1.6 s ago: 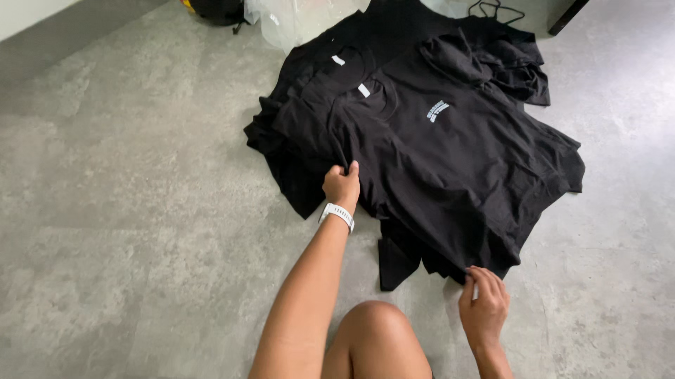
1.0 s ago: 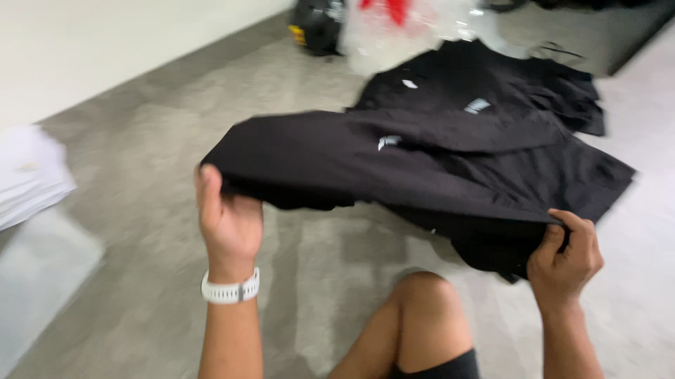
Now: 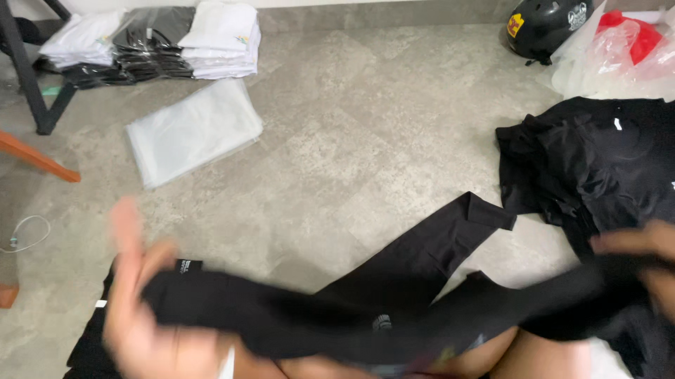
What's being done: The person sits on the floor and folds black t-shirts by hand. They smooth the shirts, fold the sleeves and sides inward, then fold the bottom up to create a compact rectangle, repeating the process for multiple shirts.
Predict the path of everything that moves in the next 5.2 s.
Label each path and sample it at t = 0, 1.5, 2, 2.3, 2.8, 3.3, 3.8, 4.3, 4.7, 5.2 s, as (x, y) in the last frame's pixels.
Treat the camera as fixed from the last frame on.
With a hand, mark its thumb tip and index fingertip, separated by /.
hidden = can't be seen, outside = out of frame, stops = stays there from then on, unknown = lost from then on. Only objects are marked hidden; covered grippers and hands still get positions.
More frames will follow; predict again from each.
black long-sleeve shirt with clock graphic: (395, 316) (375, 222) (385, 209) (339, 55) (373, 179) (379, 191) (382, 192) (380, 192) (380, 195) (381, 198)
left hand: (195, 193)/(186, 176) (260, 262)/(248, 260) (233, 133)/(216, 122) (150, 8)/outside (283, 245)/(256, 250) (291, 264)/(282, 242) (276, 212)/(274, 210) (277, 225)/(261, 226) (265, 227)/(261, 237) (273, 240)/(268, 238)
right hand: (612, 234)/(582, 214) (507, 263)/(508, 249) (525, 152)/(520, 156) (591, 64)/(580, 55) (495, 240)/(493, 227) (500, 259)/(500, 257) (509, 236)/(508, 237) (497, 240)/(513, 241) (508, 238)/(516, 241) (479, 239)/(493, 236)

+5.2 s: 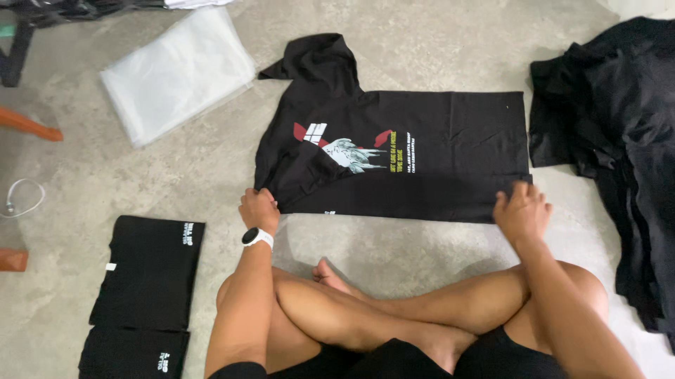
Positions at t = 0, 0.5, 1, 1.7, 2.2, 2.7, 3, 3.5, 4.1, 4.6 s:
black long-sleeve shirt with clock graphic: (390, 156) (391, 155) (389, 159) (376, 156) (381, 154) (380, 154) (375, 154) (389, 155) (394, 153) (395, 157)
left hand: (275, 204)/(270, 202) (278, 212)/(256, 193) (266, 198)/(259, 187) (280, 172)/(293, 193) (287, 172)/(290, 177) (293, 176)/(281, 178) (286, 179)/(274, 178) (348, 180)/(354, 176) (335, 156)/(328, 149) (281, 195)/(279, 190)
right hand: (499, 199)/(514, 195) (331, 263)/(331, 261) (283, 217)/(293, 209) (380, 192)/(375, 190) (413, 258)/(414, 216) (458, 194)/(415, 228) (478, 200)/(437, 221) (472, 222)/(477, 214) (483, 198)/(488, 207) (499, 166)/(514, 143)

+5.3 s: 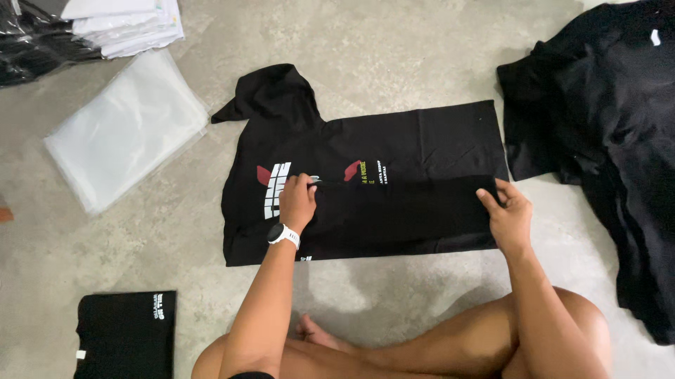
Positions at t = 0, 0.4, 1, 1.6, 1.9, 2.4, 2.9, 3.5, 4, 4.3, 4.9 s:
black long-sleeve shirt with clock graphic: (364, 186) (371, 183) (369, 187) (369, 183) (367, 182) (368, 210) (377, 218) (373, 232) (375, 242) (373, 244) (368, 240)
left hand: (316, 188)/(312, 185) (255, 237)/(246, 225) (236, 248)/(232, 247) (228, 260)/(231, 264) (240, 255)/(237, 258) (236, 291)/(231, 300) (254, 166)/(235, 159) (257, 207)/(257, 210) (258, 249)/(255, 254) (259, 263)/(248, 271) (234, 223)/(226, 218)
right hand: (478, 190)/(486, 179) (467, 207)/(480, 183) (484, 201)/(492, 186) (527, 218)/(535, 225) (504, 227)/(535, 233) (527, 254)/(542, 248) (478, 149)/(473, 132) (510, 183)/(505, 178) (514, 204)/(509, 199) (511, 224)/(501, 206) (291, 160)/(303, 148)

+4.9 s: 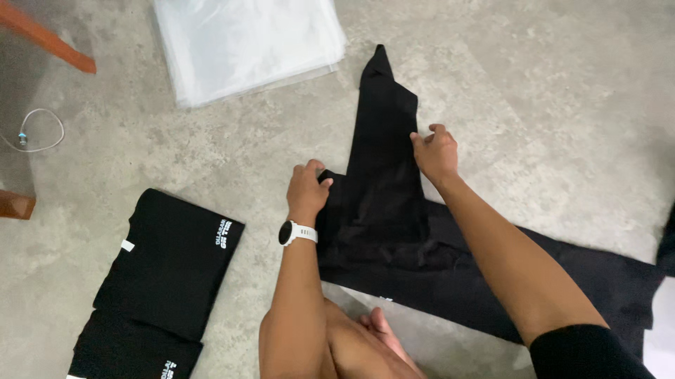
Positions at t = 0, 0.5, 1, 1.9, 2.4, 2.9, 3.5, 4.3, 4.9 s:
black long-sleeve shirt with clock graphic: (469, 263) (458, 258) (473, 279) (473, 274) (480, 276) (469, 272) (449, 259) (464, 264) (458, 263)
left hand: (330, 180)/(322, 171) (360, 196)/(347, 188) (345, 213)/(358, 207) (365, 208)/(368, 200) (361, 205)/(359, 200) (367, 194)/(355, 193) (433, 240)/(421, 216) (447, 301)/(452, 260) (387, 237)/(374, 244)
right hand: (414, 138)/(431, 131) (436, 121)/(449, 111) (650, 333)/outside (613, 321)/(635, 313) (660, 321)/outside (631, 306)/(641, 295) (599, 302)/(607, 290) (596, 299)/(604, 286) (624, 305)/(632, 308)

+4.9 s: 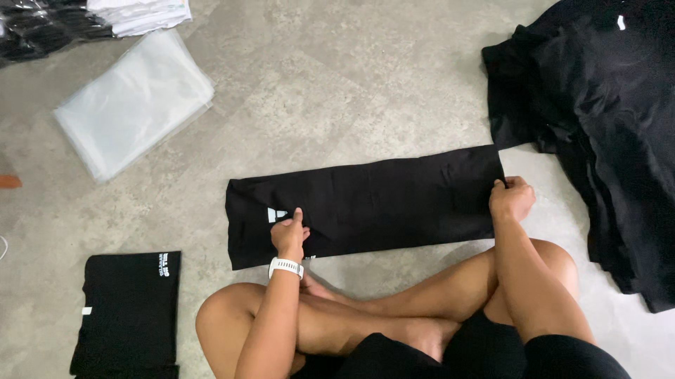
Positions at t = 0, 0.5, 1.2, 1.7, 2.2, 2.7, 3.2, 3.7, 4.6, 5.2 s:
black long-sleeve shirt with clock graphic: (367, 207) (367, 208) (371, 210) (370, 208) (364, 207) (346, 216) (334, 215) (323, 223) (344, 208) (328, 206)
left hand: (301, 210)/(298, 222) (301, 212)/(295, 215) (243, 183)/(244, 196) (239, 184)/(230, 197) (353, 259)/(342, 228) (350, 244)/(329, 216) (301, 217)/(300, 218) (275, 226)/(270, 219) (299, 219)/(286, 223) (279, 192)/(264, 177)
right hand: (497, 183)/(504, 183) (502, 199)/(499, 197) (486, 169)/(507, 172) (493, 160)/(508, 156) (455, 196)/(496, 197) (373, 184)/(384, 171) (250, 177)/(265, 150) (225, 179)/(226, 165) (308, 147)/(308, 147) (295, 153)/(284, 153)

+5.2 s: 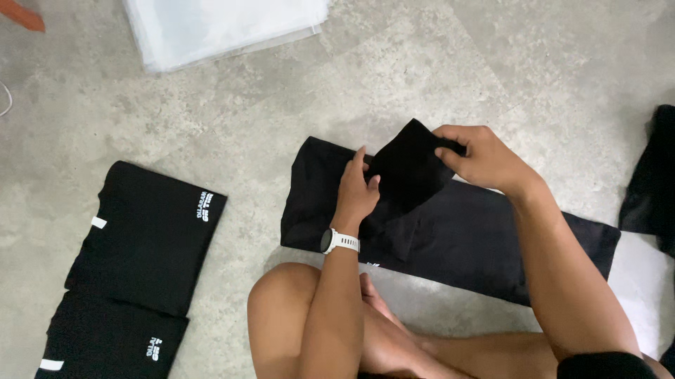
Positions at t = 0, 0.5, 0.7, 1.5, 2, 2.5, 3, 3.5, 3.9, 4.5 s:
black long-sleeve shirt with clock graphic: (443, 227) (445, 225) (447, 228) (447, 227) (451, 229) (449, 231) (453, 228) stops
left hand: (377, 178)/(363, 151) (349, 182)/(342, 193) (341, 170)/(334, 176) (353, 161)/(347, 161) (354, 161)/(328, 151) (339, 172)/(322, 159) (339, 174)/(329, 173) (334, 174)/(331, 173) (345, 175)/(324, 172) (424, 246)/(410, 205)
right hand: (441, 152)/(425, 146) (411, 117)/(405, 103) (401, 137)/(410, 129) (401, 175)/(407, 173) (381, 183)/(404, 164) (359, 230)/(361, 205) (412, 180)/(418, 173) (419, 178)/(423, 179) (385, 196)/(406, 172) (587, 257)/(618, 268)

